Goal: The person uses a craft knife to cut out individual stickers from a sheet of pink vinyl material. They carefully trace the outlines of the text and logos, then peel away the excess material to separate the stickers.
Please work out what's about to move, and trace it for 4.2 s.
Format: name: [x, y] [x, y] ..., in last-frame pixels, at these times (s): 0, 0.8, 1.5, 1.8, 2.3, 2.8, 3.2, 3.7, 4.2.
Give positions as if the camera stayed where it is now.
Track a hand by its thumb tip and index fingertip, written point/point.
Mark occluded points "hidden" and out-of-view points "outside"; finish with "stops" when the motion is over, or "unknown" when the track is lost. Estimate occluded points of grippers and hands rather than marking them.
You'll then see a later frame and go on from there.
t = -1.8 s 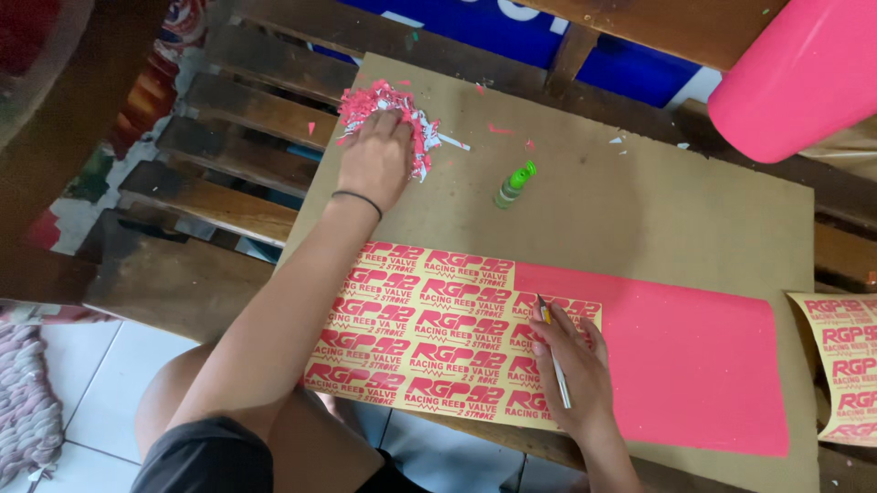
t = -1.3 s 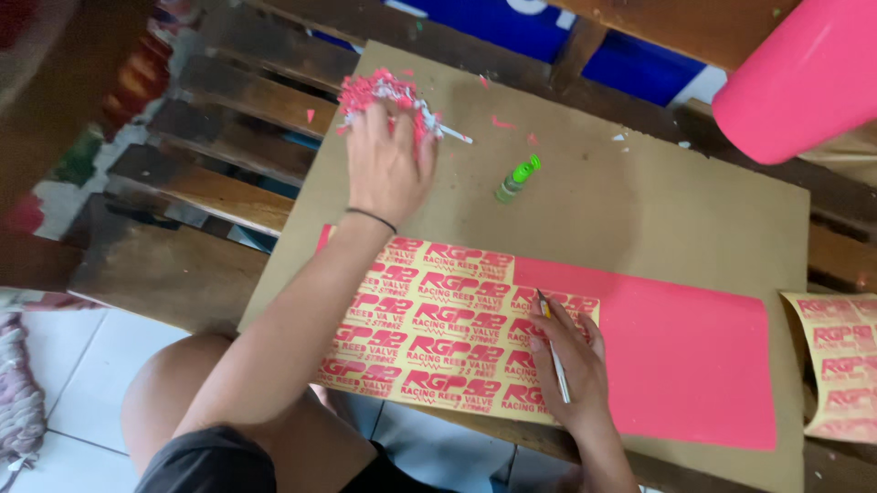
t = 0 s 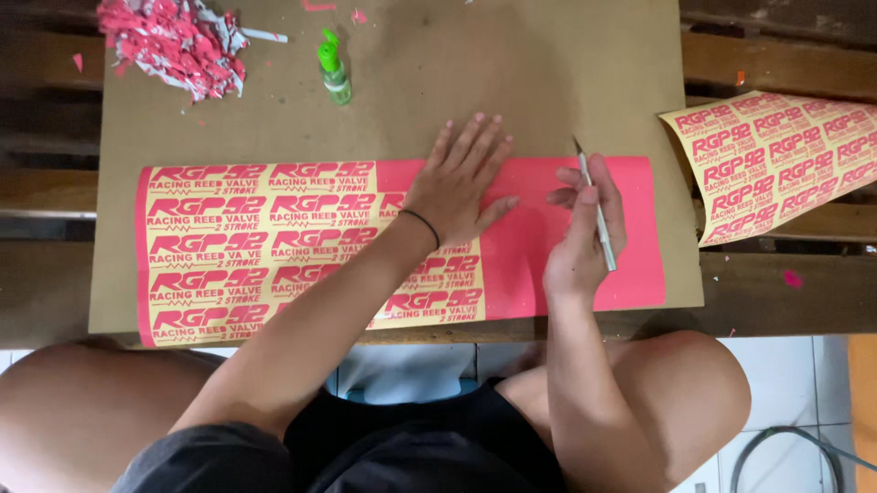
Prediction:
craft knife: [596, 208] [529, 212] [515, 212] [529, 202] [505, 211] stops
small green spray bottle: [333, 70] [332, 57] [326, 51] [350, 75] stops
left hand: [517, 195]/[508, 133] [335, 72]/[321, 46] [341, 71]/[318, 35] [354, 91]/[349, 60] [441, 216]/[408, 169] [459, 211]/[429, 169] [477, 204]/[455, 163] [480, 201]/[458, 160] [464, 221]/[437, 179]
right hand: [592, 188]/[596, 157] [516, 192]/[509, 180] [502, 194]/[497, 178] [508, 194]/[509, 173] [489, 207]/[489, 185] stops

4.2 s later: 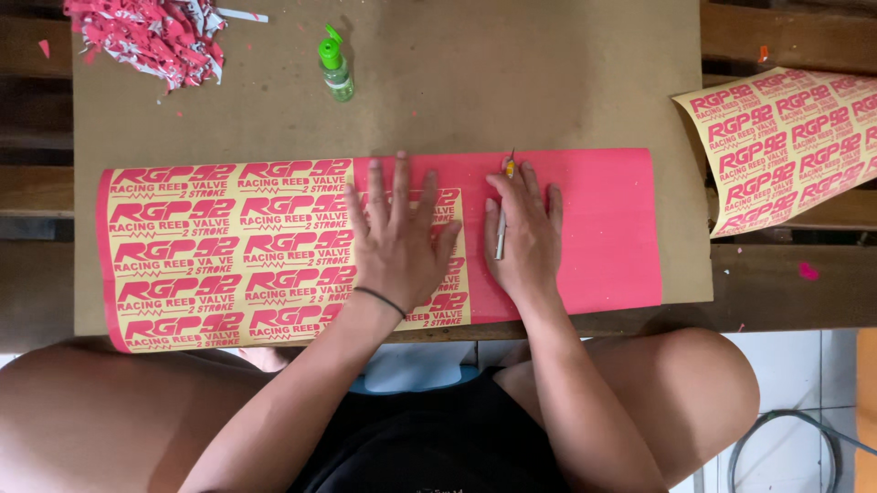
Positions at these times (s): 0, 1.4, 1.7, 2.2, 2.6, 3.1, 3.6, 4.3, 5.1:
left hand: [461, 219]/[432, 174] [475, 197]/[459, 157] [475, 210]/[457, 172] [446, 209]/[414, 170] [467, 215]/[450, 176] [443, 220]/[408, 179] [466, 217]/[445, 177] [464, 189]/[441, 150] [477, 195]/[455, 153]

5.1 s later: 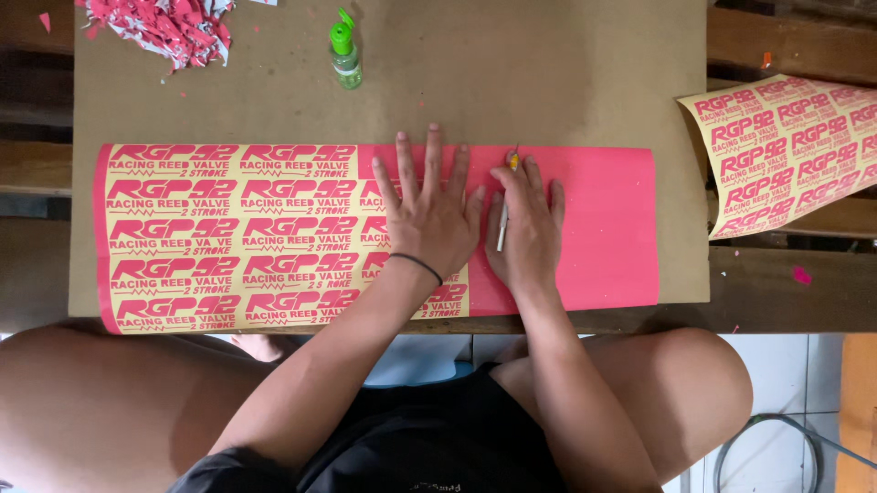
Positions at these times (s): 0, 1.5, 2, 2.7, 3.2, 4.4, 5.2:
craft knife: [506, 201] [512, 221] [505, 220] [520, 217] [521, 213] [512, 202] [503, 206]
left hand: [482, 189]/[461, 148] [461, 199]/[458, 176] [453, 193]/[448, 179] [473, 177]/[457, 169] [451, 165]/[443, 169] [431, 163]/[424, 167] [425, 159]/[421, 162]
right hand: [498, 200]/[493, 175] [490, 202]/[492, 193] [486, 204]/[485, 196] [498, 199]/[499, 185] [496, 195]/[498, 181] [492, 190]/[494, 177] [485, 194]/[488, 181]

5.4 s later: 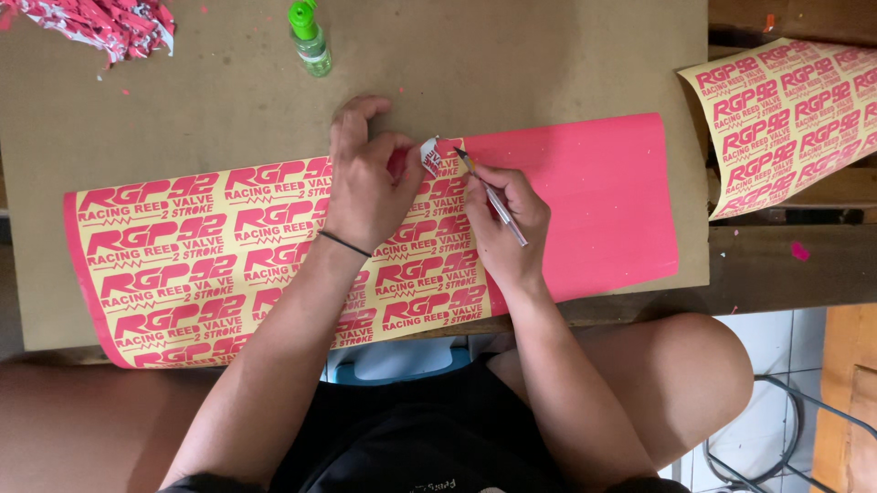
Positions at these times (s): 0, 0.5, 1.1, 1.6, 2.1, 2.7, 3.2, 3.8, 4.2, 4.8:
craft knife: [493, 199] [494, 195] [486, 209] [489, 212] [486, 214] [481, 214] [478, 213] stops
peeled white-backed vinyl strip: [430, 156] [429, 157] [426, 158] [421, 156] [415, 154] [410, 153] [405, 151] stops
left hand: [411, 149]/[408, 152] [408, 151]/[403, 155] [405, 149]/[400, 154] [398, 146]/[393, 152] [390, 143]/[388, 151] [384, 141]/[383, 146] [377, 138]/[379, 145] [375, 137]/[377, 144] [374, 136]/[375, 142] [368, 140]/[368, 148]
right hand: [475, 185]/[476, 172] [470, 181]/[473, 166] [463, 198]/[462, 186] [467, 200]/[467, 190] [464, 203]/[461, 195] [461, 203]/[455, 197] [456, 205]/[452, 197] stops

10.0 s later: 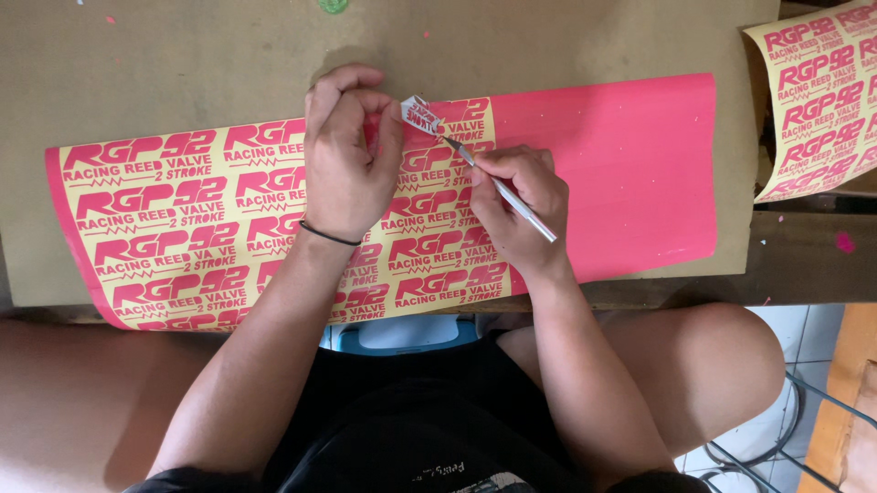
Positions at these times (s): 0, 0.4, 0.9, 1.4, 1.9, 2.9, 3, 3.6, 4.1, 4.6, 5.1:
craft knife: [502, 189] [496, 190] [496, 187] [502, 175] [502, 171] [508, 188] [513, 187] [486, 179] [580, 145] [478, 168] [463, 176]
peeled white-backed vinyl strip: [421, 116] [417, 114] [413, 114] [409, 113] [408, 112] [401, 112] [400, 111] [391, 106] [374, 105] [356, 106] [343, 105]
left hand: [389, 106]/[392, 108] [382, 105]/[387, 108] [373, 104]/[378, 110] [365, 101]/[374, 109] [368, 100]/[374, 107] [359, 98]/[368, 106] [356, 96]/[365, 105] [342, 93]/[354, 100] [318, 90]/[333, 97] [304, 88]/[318, 93] [284, 89]/[301, 88]
right hand: [476, 173]/[479, 166] [473, 178]/[473, 173] [471, 173]/[475, 164] [480, 160]/[482, 149] [480, 160]/[482, 145] [488, 180]/[480, 166] [492, 179]/[483, 163] [467, 174]/[466, 159] [558, 132]/[554, 106] [455, 155]/[454, 142] [444, 164]/[441, 154]

